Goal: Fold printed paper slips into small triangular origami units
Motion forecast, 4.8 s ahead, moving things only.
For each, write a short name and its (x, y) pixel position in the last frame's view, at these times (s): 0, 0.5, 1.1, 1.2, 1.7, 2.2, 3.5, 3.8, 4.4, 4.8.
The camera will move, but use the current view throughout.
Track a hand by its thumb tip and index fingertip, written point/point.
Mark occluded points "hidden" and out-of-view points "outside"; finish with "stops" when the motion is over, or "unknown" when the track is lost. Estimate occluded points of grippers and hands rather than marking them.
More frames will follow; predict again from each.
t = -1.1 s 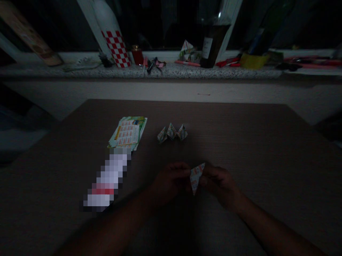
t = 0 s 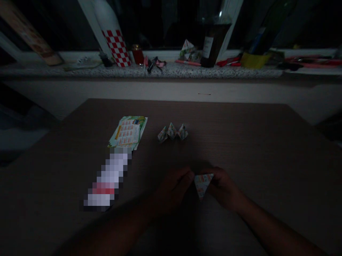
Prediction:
small folded printed paper origami: (203, 183) (205, 189) (206, 188) (206, 189) (192, 170) (194, 171) (191, 171) (191, 171) (192, 173) (194, 172)
left hand: (194, 173)/(188, 188) (198, 180)/(189, 193) (199, 180)/(191, 194) (200, 182)/(192, 194) (185, 164)/(181, 178) (186, 163)/(182, 177) (195, 179)/(192, 175) (193, 177)/(190, 176) (192, 171)/(194, 174) (195, 174)/(197, 172)
right hand: (197, 184)/(200, 189) (201, 191)/(201, 193) (202, 190)/(204, 193) (200, 190)/(203, 194) (201, 180)/(201, 157) (194, 189)/(198, 158) (197, 183)/(196, 176) (198, 181)/(195, 180) (200, 178)/(196, 179) (202, 172)/(197, 177)

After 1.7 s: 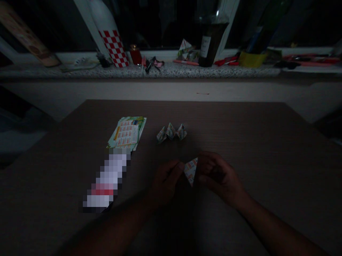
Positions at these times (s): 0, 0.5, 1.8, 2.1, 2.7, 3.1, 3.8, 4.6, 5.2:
small folded printed paper origami: (191, 170) (193, 171) (190, 171) (190, 171) (191, 173) (193, 172) (198, 178) (200, 199) (199, 190)
left hand: (184, 164)/(180, 178) (185, 163)/(181, 177) (194, 179)/(192, 174) (192, 177)/(190, 176) (191, 171)/(193, 174) (194, 174)/(196, 172) (200, 181)/(198, 185) (199, 187)/(189, 200) (196, 177)/(188, 191)
right hand: (200, 180)/(199, 156) (194, 188)/(196, 158) (196, 183)/(195, 176) (197, 180)/(194, 180) (199, 178)/(195, 179) (201, 172)/(196, 176) (203, 170)/(209, 186) (198, 182)/(206, 197) (197, 178)/(207, 195)

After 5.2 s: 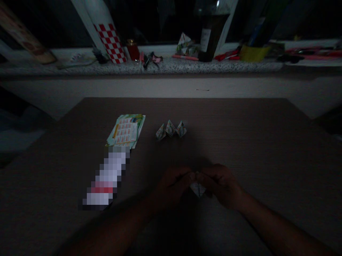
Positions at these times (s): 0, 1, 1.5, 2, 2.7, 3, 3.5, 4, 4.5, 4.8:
small folded printed paper origami: (198, 187) (197, 168) (189, 164) (195, 169) (195, 184) (195, 181) (203, 172) (210, 174) (204, 181) (203, 178)
left hand: (196, 174)/(187, 188) (198, 174)/(199, 184) (192, 170)/(189, 177) (190, 169)/(188, 168) (194, 173)/(191, 178) (190, 169)/(187, 175) (191, 170)/(188, 175) (206, 193)/(203, 193) (204, 183)/(200, 182) (205, 184)/(204, 193)
right hand: (196, 175)/(206, 192) (199, 176)/(206, 193) (200, 172)/(200, 159) (200, 172)/(197, 172) (196, 176)/(198, 185) (198, 170)/(197, 178) (210, 157)/(205, 162) (213, 155)/(208, 159) (204, 163)/(200, 164) (202, 164)/(199, 166)

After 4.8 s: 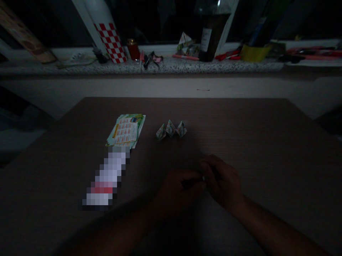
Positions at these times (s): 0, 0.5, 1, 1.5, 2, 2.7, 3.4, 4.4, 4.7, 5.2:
small folded printed paper origami: (204, 178) (203, 183) (198, 175) (200, 180) (196, 179) (192, 173) (195, 176) (195, 167) (195, 168) (190, 173)
left hand: (205, 184)/(204, 193) (202, 179)/(201, 183) (198, 173)/(195, 176) (198, 172)/(198, 181) (198, 173)/(195, 180) (193, 179)/(194, 175) (195, 177)/(199, 180) (188, 168)/(194, 167) (190, 171)/(192, 173) (193, 175)/(196, 176)
right hand: (203, 164)/(199, 166) (202, 164)/(199, 164) (199, 173)/(201, 188) (200, 175)/(205, 191) (205, 168)/(205, 187) (204, 176)/(202, 176) (199, 179)/(194, 179) (205, 171)/(198, 166) (205, 170)/(198, 168) (198, 175)/(195, 175)

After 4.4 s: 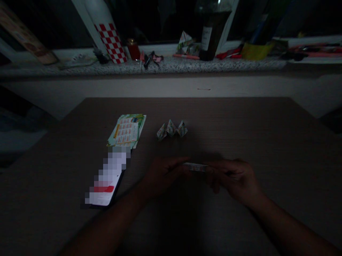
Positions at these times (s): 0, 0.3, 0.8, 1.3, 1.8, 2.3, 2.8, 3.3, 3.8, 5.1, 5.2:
small folded printed paper origami: (196, 167) (195, 168) (191, 173) (194, 174) (199, 164) (195, 161) (191, 167) (188, 167) (182, 163) (181, 129) (181, 129)
left hand: (189, 168)/(194, 167) (190, 171)/(193, 173) (194, 175)/(196, 176) (193, 172)/(195, 173) (194, 170)/(195, 164) (194, 170)/(193, 165) (189, 166)/(190, 168) (187, 162)/(188, 165) (182, 157)/(185, 163) (179, 153)/(183, 150) (180, 153)/(183, 150)
right hand: (206, 171)/(199, 166) (206, 170)/(199, 168) (199, 176)/(195, 175) (197, 172)/(194, 175) (197, 174)/(197, 168) (195, 166)/(194, 168) (197, 166)/(202, 164) (195, 172)/(191, 164) (189, 167)/(183, 171) (184, 130)/(183, 134) (183, 130)/(183, 135)

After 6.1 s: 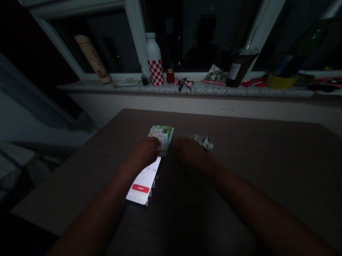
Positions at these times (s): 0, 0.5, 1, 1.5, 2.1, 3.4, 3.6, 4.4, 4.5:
green and white printed paper slip: (161, 142) (161, 142) (178, 142) (216, 152) (244, 187) (229, 181) stops
left hand: (156, 152)/(161, 146) (158, 151)/(159, 151) (170, 139)/(173, 138) (208, 146)/(208, 145) (237, 181)/(230, 177) (223, 172)/(221, 172) stops
right hand: (176, 150)/(174, 149) (169, 151)/(168, 151) (183, 141)/(180, 142) (237, 156)/(240, 143) (242, 177)/(234, 161) (234, 174)/(235, 163) stops

